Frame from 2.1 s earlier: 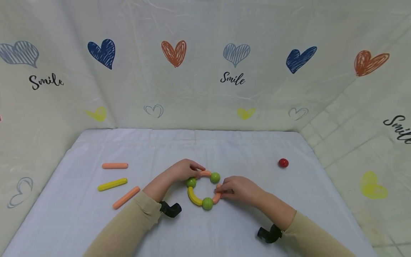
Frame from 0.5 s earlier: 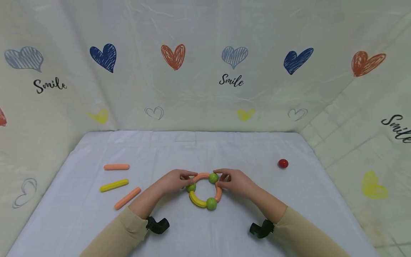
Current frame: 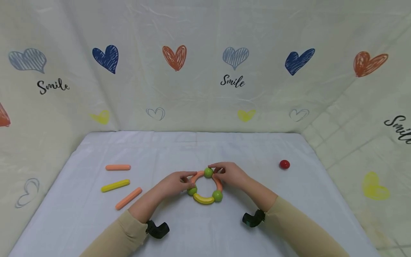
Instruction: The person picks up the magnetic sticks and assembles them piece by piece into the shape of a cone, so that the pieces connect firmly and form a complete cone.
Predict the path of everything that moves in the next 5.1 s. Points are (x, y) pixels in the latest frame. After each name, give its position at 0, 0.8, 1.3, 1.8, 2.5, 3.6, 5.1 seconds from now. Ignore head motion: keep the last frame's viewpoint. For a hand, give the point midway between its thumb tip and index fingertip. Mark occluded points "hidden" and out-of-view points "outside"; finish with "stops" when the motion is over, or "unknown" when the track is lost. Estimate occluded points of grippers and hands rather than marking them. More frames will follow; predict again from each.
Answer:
straight peach magnetic stick: (129, 198) (129, 198) (129, 198) (129, 198) hidden (132, 196) (153, 180)
left hand: (202, 181) (199, 177) (200, 177) (198, 176) (166, 179) (146, 193) (165, 174)

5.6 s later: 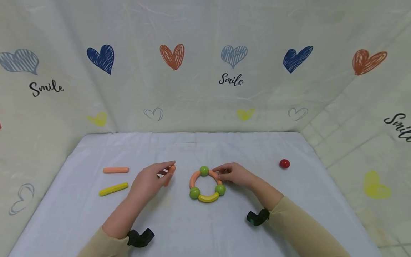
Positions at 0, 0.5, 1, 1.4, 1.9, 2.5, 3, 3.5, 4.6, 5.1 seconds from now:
magnetic ring with three green balls: (206, 186) (207, 186) (207, 186) (206, 186) (206, 186) (206, 186) (206, 186) (207, 186) (204, 183) (201, 179)
straight peach magnetic stick: (170, 175) (189, 167) (202, 161) (206, 161) (205, 161) (206, 161) (206, 161) (205, 161) (208, 159) (212, 158)
left hand: (179, 169) (197, 161) (209, 157) (213, 156) (213, 155) (207, 163) (201, 185) (200, 188) (197, 184) (193, 175)

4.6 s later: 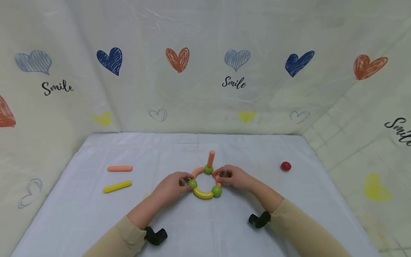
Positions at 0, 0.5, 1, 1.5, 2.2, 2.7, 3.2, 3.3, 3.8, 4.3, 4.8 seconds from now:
straight yellow magnetic stick: (118, 186) (118, 186) (118, 186) (118, 186) (118, 186) (118, 186) (118, 186) (121, 185) (121, 185) (126, 182) (138, 176)
left hand: (199, 184) (195, 175) (196, 169) (193, 168) (164, 169) (138, 175) (132, 182) (130, 184) (131, 187) (137, 182) (149, 174)

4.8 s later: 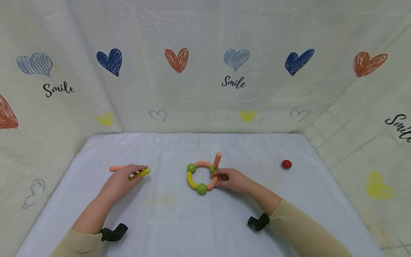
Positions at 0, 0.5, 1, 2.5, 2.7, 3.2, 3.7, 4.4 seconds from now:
straight yellow magnetic stick: (139, 176) (158, 166) (178, 160) (192, 157) stops
left hand: (150, 174) (168, 165) (187, 159) (197, 153) (196, 152) (189, 152) (168, 153) (134, 163)

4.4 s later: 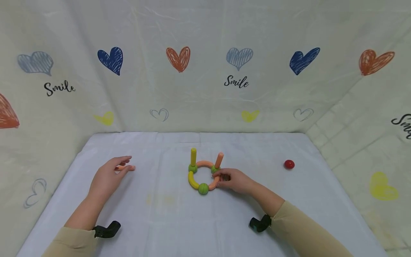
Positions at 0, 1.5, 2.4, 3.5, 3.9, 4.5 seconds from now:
straight peach magnetic stick: (123, 168) (129, 166) (131, 163) (160, 170) (175, 169) (200, 173)
left hand: (136, 163) (136, 167) (139, 164) (170, 169) (183, 168) (207, 171)

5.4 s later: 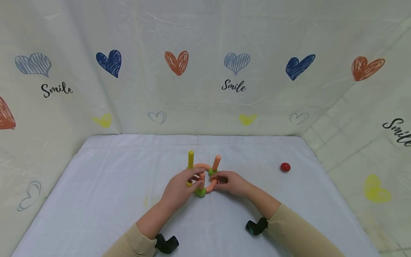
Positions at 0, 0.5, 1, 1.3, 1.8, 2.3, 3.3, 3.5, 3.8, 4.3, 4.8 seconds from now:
left hand: (211, 176) (208, 175) (196, 179) stops
right hand: (217, 185) (217, 185) (217, 185) (217, 185) (217, 185) (218, 182) (258, 168) (270, 163) (281, 161) (288, 166) (289, 169)

